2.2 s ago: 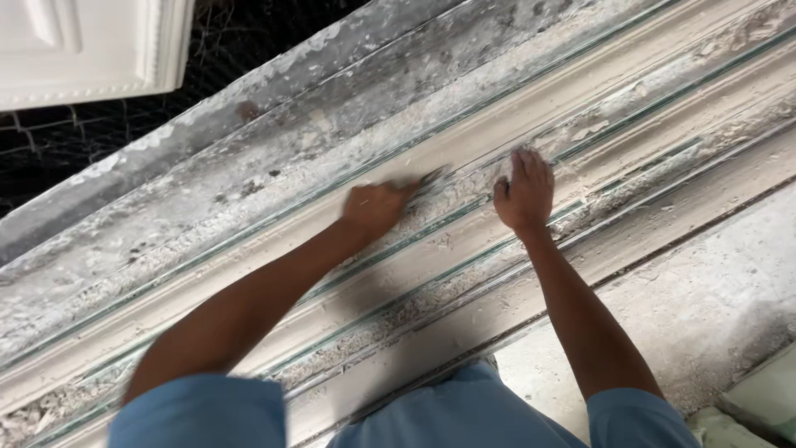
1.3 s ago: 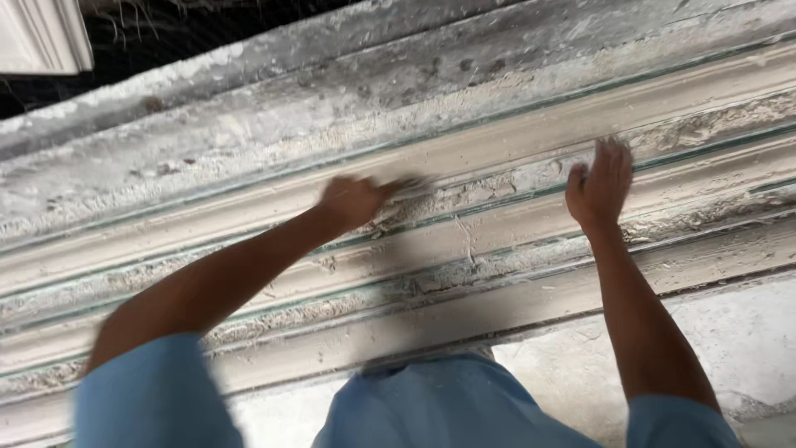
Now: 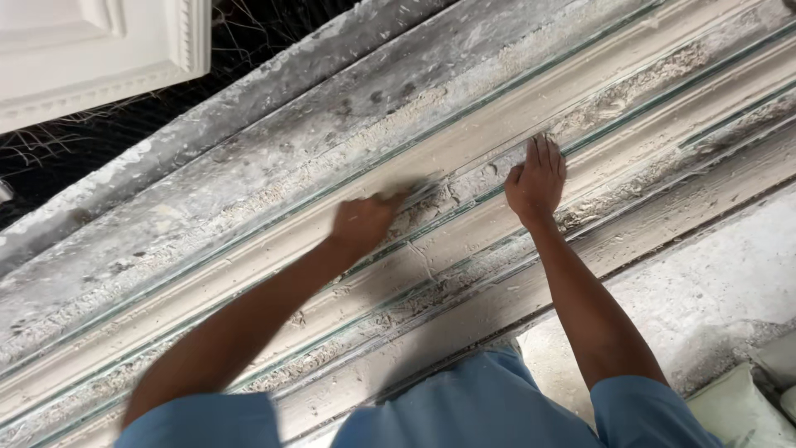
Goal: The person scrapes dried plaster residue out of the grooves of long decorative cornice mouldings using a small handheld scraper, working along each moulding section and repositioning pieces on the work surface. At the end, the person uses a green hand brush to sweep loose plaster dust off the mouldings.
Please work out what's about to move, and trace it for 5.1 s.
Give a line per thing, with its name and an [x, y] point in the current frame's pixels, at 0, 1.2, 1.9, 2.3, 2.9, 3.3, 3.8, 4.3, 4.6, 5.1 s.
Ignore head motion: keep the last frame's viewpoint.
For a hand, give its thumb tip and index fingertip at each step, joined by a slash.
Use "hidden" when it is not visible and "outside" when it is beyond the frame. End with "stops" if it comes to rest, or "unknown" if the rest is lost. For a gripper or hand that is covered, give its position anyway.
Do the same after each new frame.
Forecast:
small metal scraper with purple and yellow handle: [405, 193] [452, 181] [434, 196] [458, 190] [407, 208] [458, 181] [506, 153] [523, 143] [526, 133] [545, 144]
left hand: [379, 213]/[401, 189] [426, 199]/[432, 181] [432, 209]/[434, 190] [442, 204]/[448, 186] [402, 220]/[415, 201] [447, 191]/[455, 172] [491, 175]/[499, 152] [502, 166]/[509, 142] [509, 154]/[518, 143] [532, 159]/[557, 134]
right hand: [520, 157]/[532, 129] [590, 99]/[608, 60] [593, 99]/[607, 56] [595, 99]/[605, 58] [593, 104]/[605, 67] [606, 93]/[607, 62] [614, 86]/[608, 62] [614, 89]/[612, 63] [612, 91]/[613, 64] [608, 93]/[611, 65]

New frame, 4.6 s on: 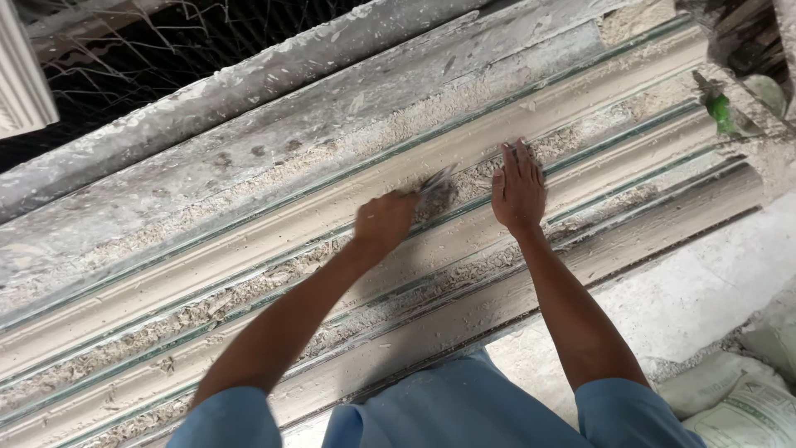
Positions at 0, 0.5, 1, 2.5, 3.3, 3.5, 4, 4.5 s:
small metal scraper with purple and yellow handle: [424, 190] [434, 206] [319, 235] [423, 193] [621, 109] [688, 91] [400, 245] [292, 436]
left hand: [405, 209]/[418, 198] [422, 219]/[445, 198] [308, 252]/[321, 228] [405, 215]/[415, 189] [591, 134]/[601, 108] [681, 111]/[680, 79] [404, 269]/[381, 256] [324, 420]/[299, 425]
right hand: [497, 163]/[503, 136] [497, 163]/[504, 135] [489, 169]/[502, 141] [654, 112]/[666, 87] [670, 102]/[680, 81] [663, 107]/[676, 88] [666, 94]/[683, 71] [342, 288]/[339, 284]

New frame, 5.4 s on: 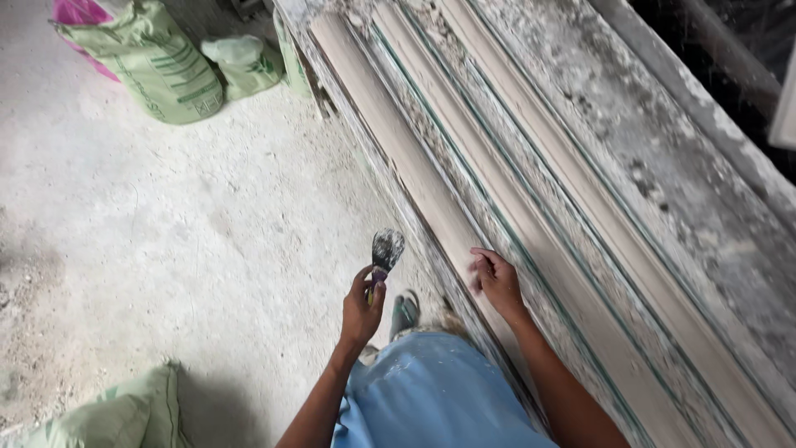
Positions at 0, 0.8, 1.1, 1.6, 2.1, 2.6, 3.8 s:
small metal scraper with purple and yellow handle: [383, 261] [401, 15] outside outside stops
green hand brush: hidden hidden outside outside outside [446, 154] [459, 82]
left hand: [380, 283]/[371, 266] [402, 43]/[400, 42] outside outside outside [443, 98]/[445, 108] [459, 39]/[462, 41]
right hand: [478, 257]/[469, 256] [465, 153]/[457, 158] [474, 135]/[473, 137] outside outside [459, 151]/[463, 155] [516, 172]/[535, 173]

